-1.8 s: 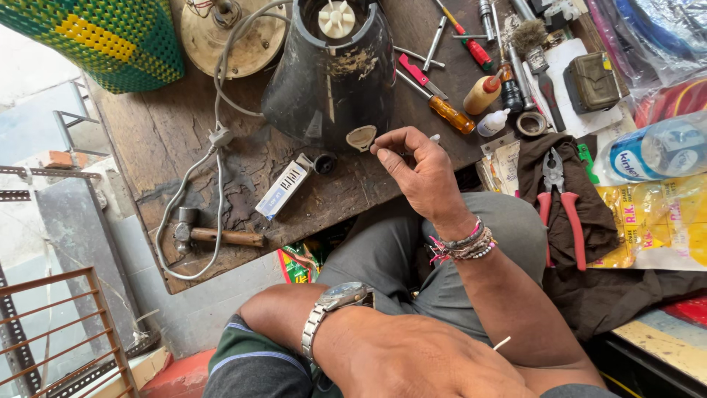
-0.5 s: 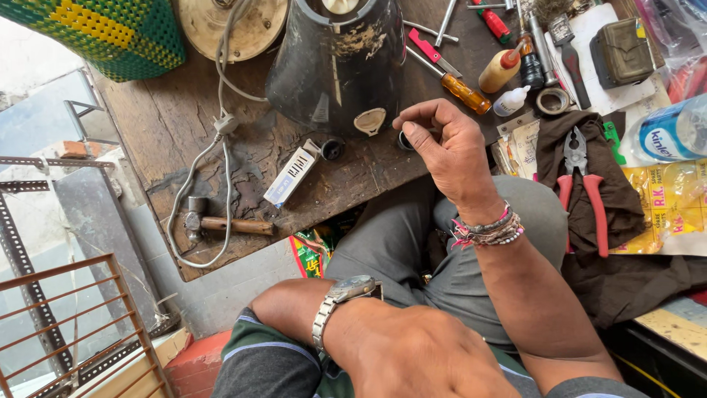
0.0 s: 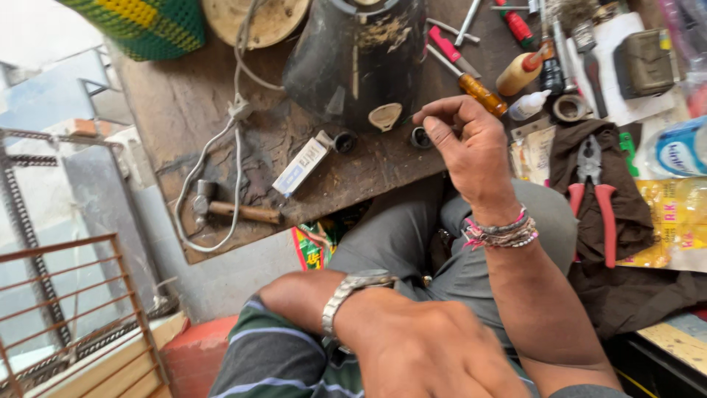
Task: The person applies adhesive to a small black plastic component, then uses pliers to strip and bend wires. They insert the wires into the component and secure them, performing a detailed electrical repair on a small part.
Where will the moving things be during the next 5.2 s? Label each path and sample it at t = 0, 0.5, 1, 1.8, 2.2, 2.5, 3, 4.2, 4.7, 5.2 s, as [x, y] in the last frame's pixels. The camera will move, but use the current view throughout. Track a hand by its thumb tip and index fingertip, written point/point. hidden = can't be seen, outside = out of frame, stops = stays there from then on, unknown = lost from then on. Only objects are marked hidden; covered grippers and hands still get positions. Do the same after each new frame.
thin white wire: hidden hidden [423, 126] [427, 125] [428, 129] [429, 132] [427, 129] [430, 133] [440, 120] [474, 150]
left hand: outside/[433, 392] [412, 179]/[414, 179] [406, 136]/[401, 131] [417, 133]/[417, 123] [428, 139]/[424, 115] [421, 139]/[422, 122] [418, 133]/[417, 125] [421, 136]/[420, 126] [435, 129]/[440, 126] [432, 161]/[408, 129]
right hand: [430, 125]/[427, 119] [455, 111]/[456, 102] [442, 126]/[444, 111] [445, 132]/[438, 117] [442, 124]/[437, 109] [441, 133]/[435, 117] [437, 130]/[434, 120] [444, 128]/[436, 121] [448, 121]/[449, 115] [475, 105]/[471, 90]

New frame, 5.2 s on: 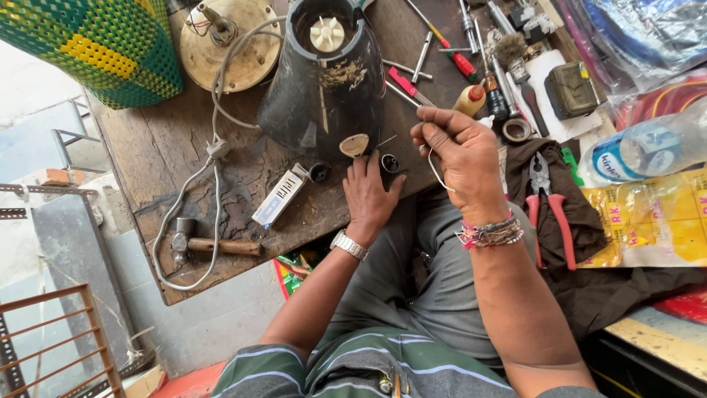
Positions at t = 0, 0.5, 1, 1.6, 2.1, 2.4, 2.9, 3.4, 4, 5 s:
thin white wire: [433, 168] [411, 161] [390, 154] [383, 152] [393, 144] [394, 143] [392, 145] [389, 146] [401, 184] [385, 159]
small round black plastic component: [390, 163] [382, 159] [366, 163] [376, 156] [384, 149] [385, 148] [351, 155] [354, 154] hidden hidden
left hand: [401, 180]/[375, 152] [391, 175]/[383, 139] [384, 162]/[381, 150] [376, 152]/[381, 153] [382, 157]/[386, 131] [383, 158]/[381, 134] [378, 144]/[382, 139] [380, 145]/[384, 139] [380, 149]/[387, 145] [372, 149]/[379, 145]
right hand: [428, 127]/[423, 115] [413, 143]/[407, 126] [399, 150]/[408, 145] [390, 155]/[392, 147] [400, 147]/[401, 138] [403, 145]/[404, 136] [397, 150]/[401, 140] [395, 152]/[403, 139] [395, 160]/[398, 153] [392, 166]/[386, 166]

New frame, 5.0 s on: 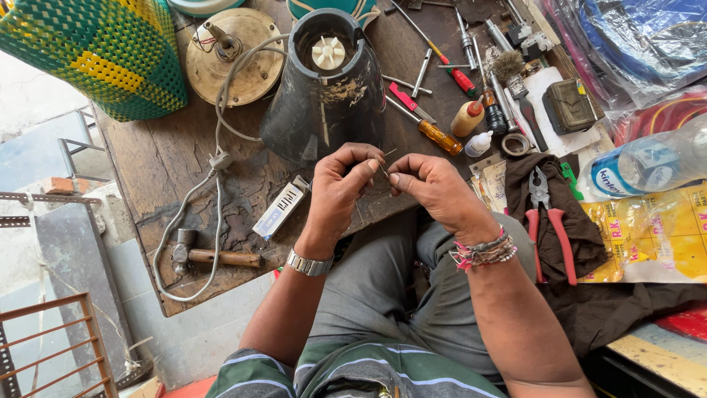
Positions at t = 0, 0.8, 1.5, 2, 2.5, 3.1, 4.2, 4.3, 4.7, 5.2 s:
thin white wire: [386, 172] [378, 170] [382, 165] [380, 168] [378, 171] [387, 137] [388, 170] [387, 168] [371, 149] [407, 267]
small round black plastic component: hidden [349, 165] [360, 176] [367, 183] [345, 175] hidden hidden hidden hidden hidden
left hand: [373, 163]/[379, 159] [369, 159]/[372, 156] [370, 159]/[376, 153] [389, 180]/[387, 174] [368, 177]/[366, 171] [375, 172]/[376, 172] [375, 176]/[373, 172] [362, 176]/[358, 173] [347, 175]/[345, 169] [363, 237]/[363, 240]
right hand: [392, 180]/[386, 180] [382, 185]/[381, 184] [387, 173]/[388, 172] [392, 168]/[389, 162] [399, 171]/[390, 166] [423, 132]/[427, 126] [409, 139]/[408, 148] [429, 129]/[428, 137] [436, 122]/[435, 117] [404, 156]/[406, 145]

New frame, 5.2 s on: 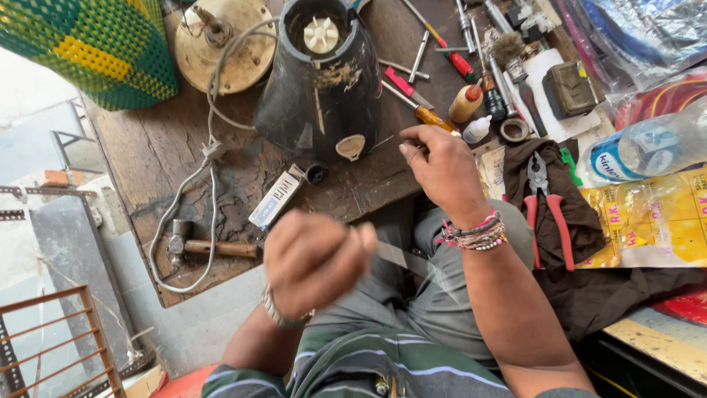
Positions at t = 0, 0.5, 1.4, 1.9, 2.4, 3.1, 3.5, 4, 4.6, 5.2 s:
thin white wire: [407, 261] [379, 372] [456, 366] [406, 328] [415, 276] [507, 340] [473, 333] [471, 327] [489, 263] [400, 184]
small round black plastic component: hidden hidden hidden hidden hidden [332, 199] [327, 194] [328, 192] [349, 179] hidden
left hand: [362, 231]/[361, 234] [422, 372]/[376, 340] [427, 306]/[446, 308] [381, 212]/[386, 203] [332, 192]/[331, 184] [353, 184]/[354, 176] [350, 181]/[351, 174] [349, 180]/[352, 174] [363, 177]/[368, 163] [394, 152]/[403, 148]
right hand: [405, 147]/[407, 135] [393, 162]/[396, 153] [398, 162]/[401, 153] [402, 158]/[405, 151] [502, 369]/[489, 364] [464, 291]/[460, 284] [448, 290]/[445, 282] [464, 358]/[490, 348] [460, 227]/[456, 217] [397, 161]/[391, 164]

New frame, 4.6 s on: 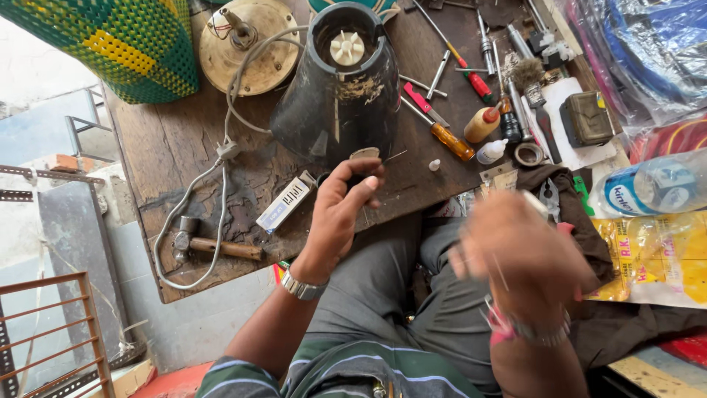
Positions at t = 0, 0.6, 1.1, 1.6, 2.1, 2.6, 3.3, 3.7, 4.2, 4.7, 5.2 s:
thin white wire: [499, 271] [407, 189] [407, 175] [402, 157] [411, 152] [452, 170] [425, 163] [394, 163] [410, 151] [400, 120] [404, 118]
small round black plastic component: [358, 180] hidden hidden hidden hidden hidden hidden [395, 169] stops
red-handled pliers: [551, 218] [551, 218] [551, 218] [551, 218] [551, 218] [551, 218] [551, 218] [552, 215] [612, 204] [426, 177] [428, 171]
left hand: [372, 179]/[378, 165] [403, 157]/[412, 153] [399, 154]/[406, 152] [386, 145]/[388, 141] [393, 150]/[395, 146] [393, 160]/[389, 151] [420, 155]/[429, 150] [384, 182]/[387, 182] [387, 169]/[384, 163] [386, 140]/[388, 137] [398, 125]/[401, 129]
right hand: [472, 233]/[468, 223] [405, 166]/[399, 168] [419, 172]/[424, 155] [415, 167]/[418, 163] [423, 159]/[424, 156] [445, 146]/[443, 144] [430, 170]/[434, 161] [550, 241]/[570, 231] [589, 240]/[610, 240] [422, 216]/[421, 207] [433, 226]/[433, 212]

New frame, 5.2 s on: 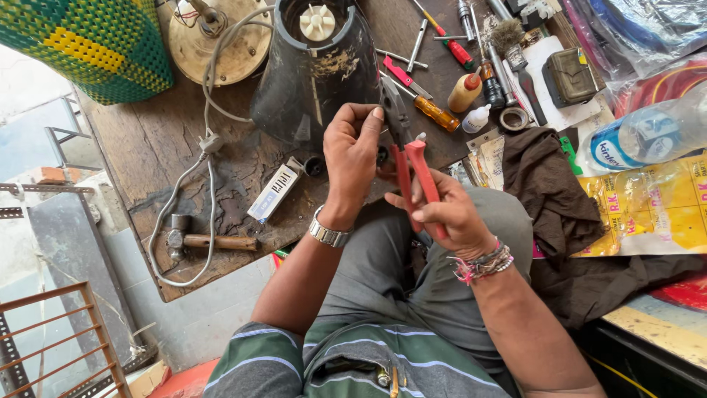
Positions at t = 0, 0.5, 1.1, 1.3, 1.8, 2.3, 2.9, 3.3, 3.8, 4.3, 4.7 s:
thin white wire: [383, 103] [379, 101] [392, 103] [398, 105] [397, 112] [396, 118] [371, 126] [407, 125] [405, 132] [401, 136] [387, 132]
red-handled pliers: [409, 155] [402, 150] [413, 148] [417, 150] [416, 150] [416, 150] [546, 163] [544, 188] stops
left hand: [378, 111]/[381, 115] [374, 108]/[377, 115] [389, 114]/[388, 113] [395, 119]/[395, 116] [394, 128]/[394, 126] [392, 143]/[395, 141] [359, 154]/[359, 157] [383, 158]/[382, 155] [389, 155]/[388, 150] [389, 147]/[386, 143] [384, 136]/[381, 115]
right hand: [421, 210]/[420, 197] [406, 207]/[395, 168] [396, 185]/[405, 178] [398, 184]/[403, 175] [398, 183]/[403, 173] [399, 183]/[403, 171] [516, 206]/[535, 189] [532, 186]/[542, 173] [423, 115]/[424, 109] [417, 117]/[415, 109] [414, 129]/[405, 121]

